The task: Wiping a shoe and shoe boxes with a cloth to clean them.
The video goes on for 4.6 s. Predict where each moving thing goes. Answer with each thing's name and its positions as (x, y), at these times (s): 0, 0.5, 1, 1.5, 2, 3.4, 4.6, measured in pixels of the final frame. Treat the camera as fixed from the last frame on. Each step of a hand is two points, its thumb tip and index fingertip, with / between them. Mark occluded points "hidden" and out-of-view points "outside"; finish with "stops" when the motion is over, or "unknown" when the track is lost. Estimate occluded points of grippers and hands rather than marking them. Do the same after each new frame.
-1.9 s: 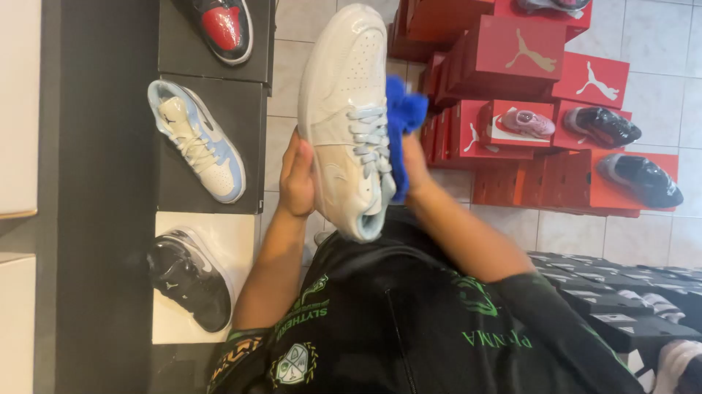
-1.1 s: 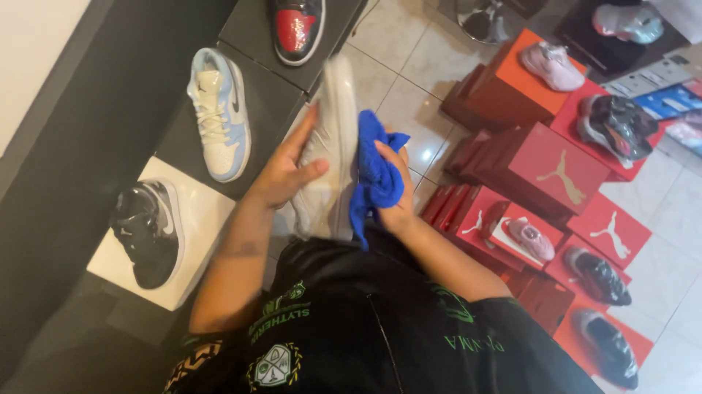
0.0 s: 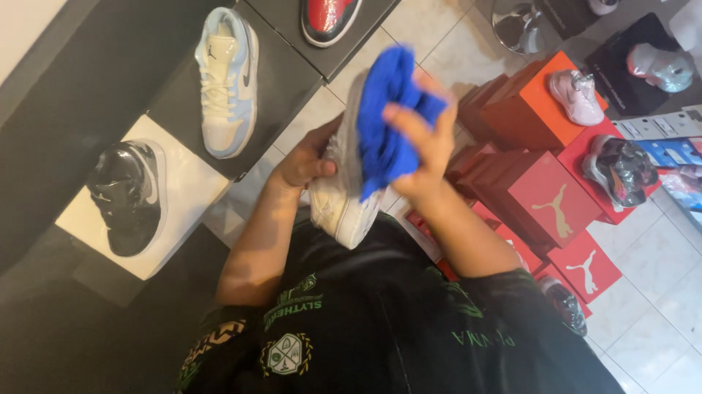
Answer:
white sneaker with light blue laces: (347, 170) (350, 124) (360, 117) (350, 116) (358, 122) (368, 149) (309, 106)
blue cloth: (392, 118) (361, 168) (356, 203) (353, 224) (373, 192) (417, 110) (375, 173)
left hand: (342, 178)/(361, 115) (327, 147)/(349, 109) (330, 121)/(360, 102) (322, 120)/(347, 95) (361, 134)/(337, 86) (356, 166)/(359, 113) (315, 124)/(268, 76)
right hand: (381, 145)/(388, 109) (363, 199)/(352, 164) (365, 247)/(348, 218) (375, 269)/(348, 240) (375, 216)/(369, 199) (413, 97)/(422, 75) (370, 179)/(378, 157)

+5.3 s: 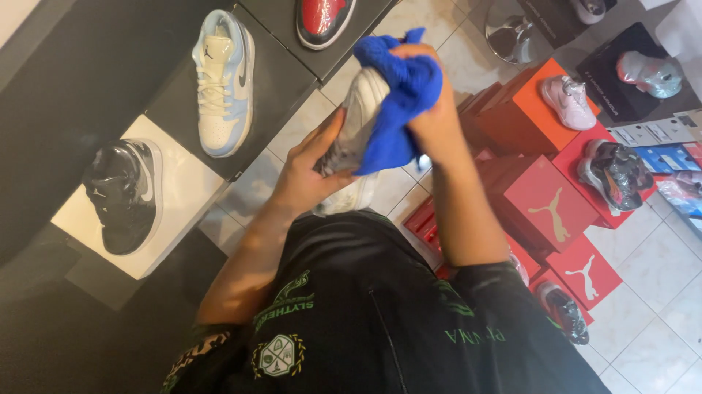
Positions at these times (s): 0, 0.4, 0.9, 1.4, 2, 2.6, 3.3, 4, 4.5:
white sneaker with light blue laces: (353, 137) (346, 145) (317, 106) (331, 107) (363, 124) (265, 222) (81, 352) (91, 348) outside
blue cloth: (399, 98) (382, 102) (382, 167) (404, 174) (403, 134) (384, 206) (197, 308) (189, 263) (249, 358)
left hand: (362, 176)/(342, 115) (348, 190)/(326, 127) (303, 113)/(278, 63) (321, 106)/(282, 69) (366, 145)/(336, 94) (270, 262)/(261, 195) outside/(22, 329) outside/(41, 384) outside
right hand: (384, 106)/(386, 57) (373, 94)/(369, 77) (373, 159)/(367, 149) (392, 181)/(413, 162) (387, 130)/(404, 107) (339, 163)/(331, 138) (167, 312)/(111, 227) (80, 290)/(4, 182) (216, 361)/(88, 288)

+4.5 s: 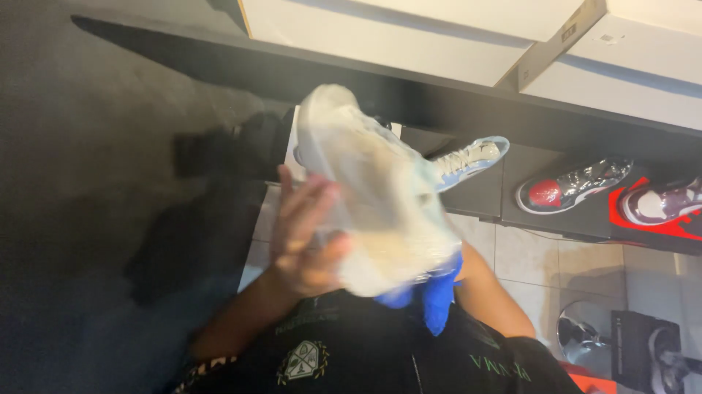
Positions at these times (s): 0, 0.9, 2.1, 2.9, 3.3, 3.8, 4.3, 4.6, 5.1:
white sneaker with light blue laces: (373, 197) (339, 207) (318, 195) (395, 167) outside outside outside outside outside
blue cloth: (433, 292) (439, 269) (359, 243) (486, 235) (602, 7) outside outside outside outside
left hand: (371, 273)/(353, 245) (259, 192)/(309, 147) (305, 235)/(279, 183) (295, 257)/(121, 68) outside outside outside outside outside
right hand: (404, 271)/(419, 167) (403, 233)/(400, 200) (366, 269)/(351, 250) (495, 175)/(556, 111) outside outside outside outside outside

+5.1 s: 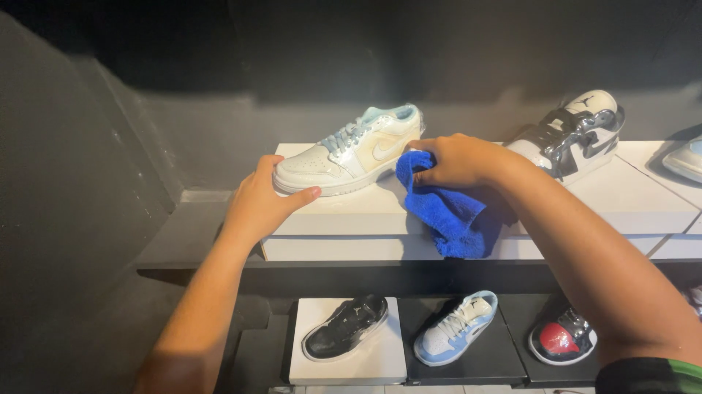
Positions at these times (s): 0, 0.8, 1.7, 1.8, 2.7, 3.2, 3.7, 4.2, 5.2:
white sneaker with light blue laces: (349, 153) (349, 150) (349, 150) (349, 150) (360, 151) (394, 146) hidden hidden hidden
blue cloth: (444, 210) (447, 210) (453, 260) (455, 261) (478, 189) (506, 181) outside outside outside
left hand: (318, 192)/(280, 162) (305, 220)/(275, 168) (306, 222)/(278, 166) (310, 221)/(283, 166) (313, 187)/(311, 152) (361, 205)/(359, 166) outside/(610, 393) outside outside
right hand: (406, 181)/(407, 155) (406, 180)/(405, 152) (471, 243)/(435, 204) (472, 243)/(438, 204) (455, 158)/(448, 135) (510, 161)/(502, 123) outside/(650, 390) outside outside

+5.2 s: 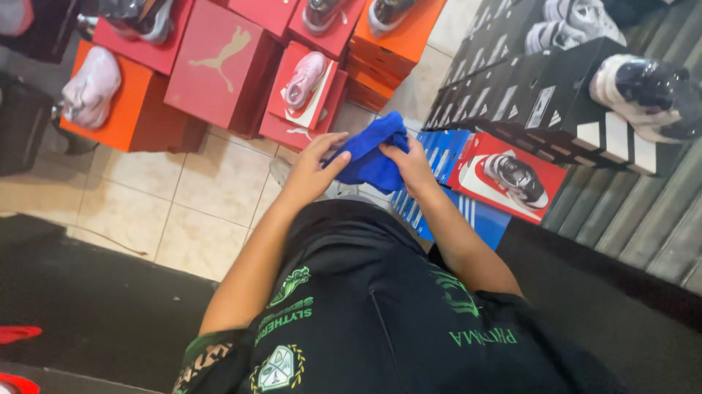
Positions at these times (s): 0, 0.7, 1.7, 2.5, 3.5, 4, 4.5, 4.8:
blue cloth: (371, 153) (384, 103) (383, 29) outside outside outside outside (415, 11)
black plastic-wrapped shoe: (389, 11) (389, 11) outside outside stops
orange Nike shoe box: (397, 22) (397, 22) (397, 22) (397, 22) (407, 2) (404, 6) (405, 9) (402, 0)
left hand: (350, 156)/(349, 135) (387, 19)/outside outside outside outside outside outside outside
right hand: (375, 146)/(380, 134) (392, 100)/(402, 94) (390, 26)/(396, 20) outside (389, 1)/outside outside outside (415, 8)/outside

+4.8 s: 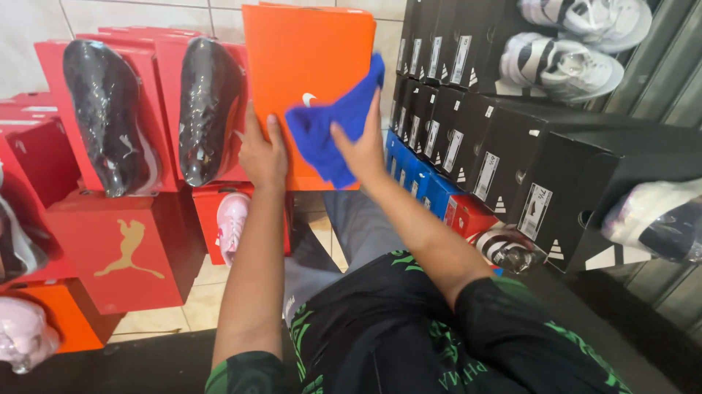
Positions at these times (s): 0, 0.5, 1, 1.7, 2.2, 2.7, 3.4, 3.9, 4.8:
blue cloth: (335, 129) (338, 147) (337, 141) (337, 148) (336, 121) (331, 168) (317, 170) (315, 174) (302, 109)
orange Nike shoe box: (309, 96) (310, 94) (308, 94) (308, 95) (309, 101) (311, 127) (312, 128) (311, 124) (307, 122)
right hand: (332, 125)/(373, 87) (342, 135)/(354, 113) (348, 124)/(357, 104) (348, 133)/(357, 115) (350, 111)/(356, 92) (331, 183)/(315, 167) (308, 177)/(284, 166) (301, 185)/(305, 171) (286, 120)/(289, 75)

